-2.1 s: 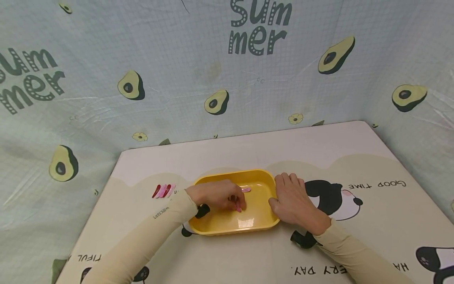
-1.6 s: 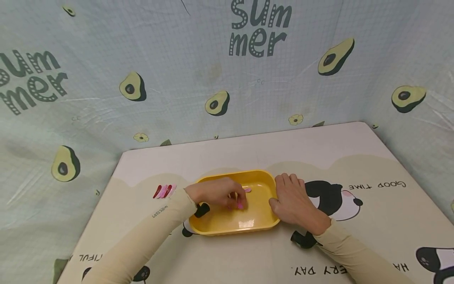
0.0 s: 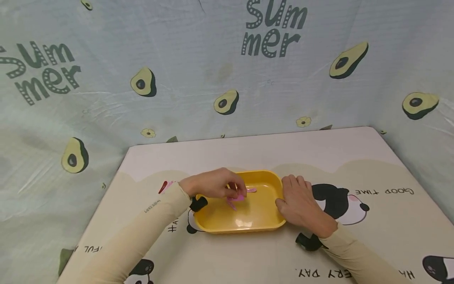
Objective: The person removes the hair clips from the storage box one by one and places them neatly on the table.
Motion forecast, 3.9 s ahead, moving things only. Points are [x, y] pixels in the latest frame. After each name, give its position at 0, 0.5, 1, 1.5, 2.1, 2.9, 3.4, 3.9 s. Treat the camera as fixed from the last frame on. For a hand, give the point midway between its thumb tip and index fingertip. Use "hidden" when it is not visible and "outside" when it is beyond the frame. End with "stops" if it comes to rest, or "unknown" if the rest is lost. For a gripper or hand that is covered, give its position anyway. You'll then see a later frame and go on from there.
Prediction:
bright pink hair clip: [238, 198] [229, 191] [220, 182] [208, 178] [194, 178] [180, 181] [166, 183] [157, 183]
left hand: [238, 197] [230, 189] [221, 180] [209, 177] [193, 175] [179, 179] [166, 181] [156, 180]

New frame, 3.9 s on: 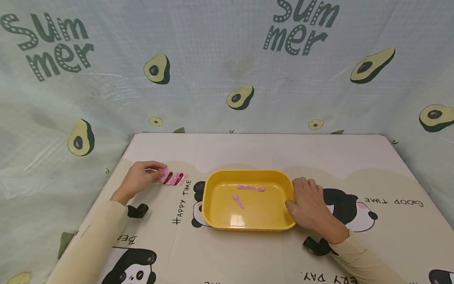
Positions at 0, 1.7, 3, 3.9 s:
left hand: [163, 171] [161, 174] [167, 160] [195, 159]

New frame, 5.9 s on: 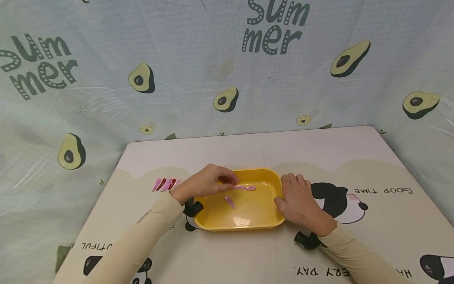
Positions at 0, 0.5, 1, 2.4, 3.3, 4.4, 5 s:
left hand: [233, 188] [232, 192] [231, 198] [233, 203] [234, 206] [235, 201] [231, 198]

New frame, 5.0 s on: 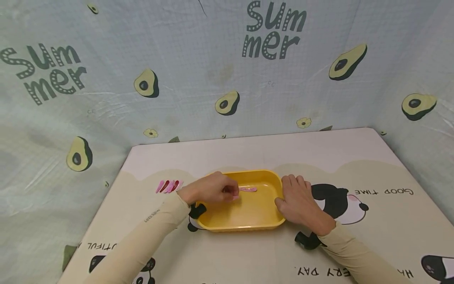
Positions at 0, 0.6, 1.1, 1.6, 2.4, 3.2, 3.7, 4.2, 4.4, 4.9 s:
light pink hair clip: [235, 197] [222, 191] [216, 188] [207, 183] [189, 182] [172, 187] [164, 187] [156, 185] [153, 184] [153, 184]
left hand: [232, 198] [223, 191] [216, 187] [206, 182] [187, 181] [170, 183] [162, 185] [154, 181] stops

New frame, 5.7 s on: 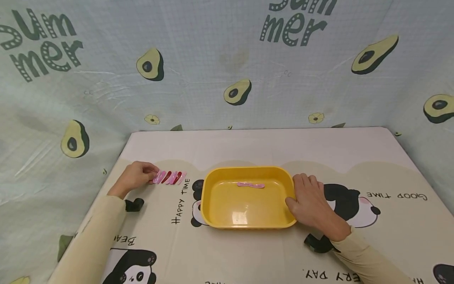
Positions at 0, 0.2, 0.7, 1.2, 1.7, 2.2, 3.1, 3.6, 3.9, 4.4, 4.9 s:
left hand: [155, 174] [154, 174] [151, 172] [155, 167] [167, 163] [182, 163] [225, 172] [236, 176] [241, 176] [246, 178] [245, 181]

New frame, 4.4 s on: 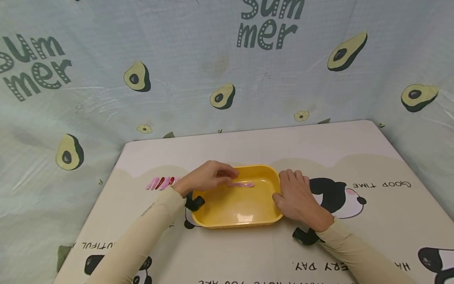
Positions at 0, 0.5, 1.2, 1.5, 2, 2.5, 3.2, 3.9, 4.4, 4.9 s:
light pink hair clip: [236, 185] [236, 185] [237, 187] [233, 191] [236, 192] [237, 192] stops
left hand: [232, 179] [233, 181] [232, 186] [232, 187] [235, 193] [234, 194] [236, 195] [239, 196] [240, 195] [238, 192]

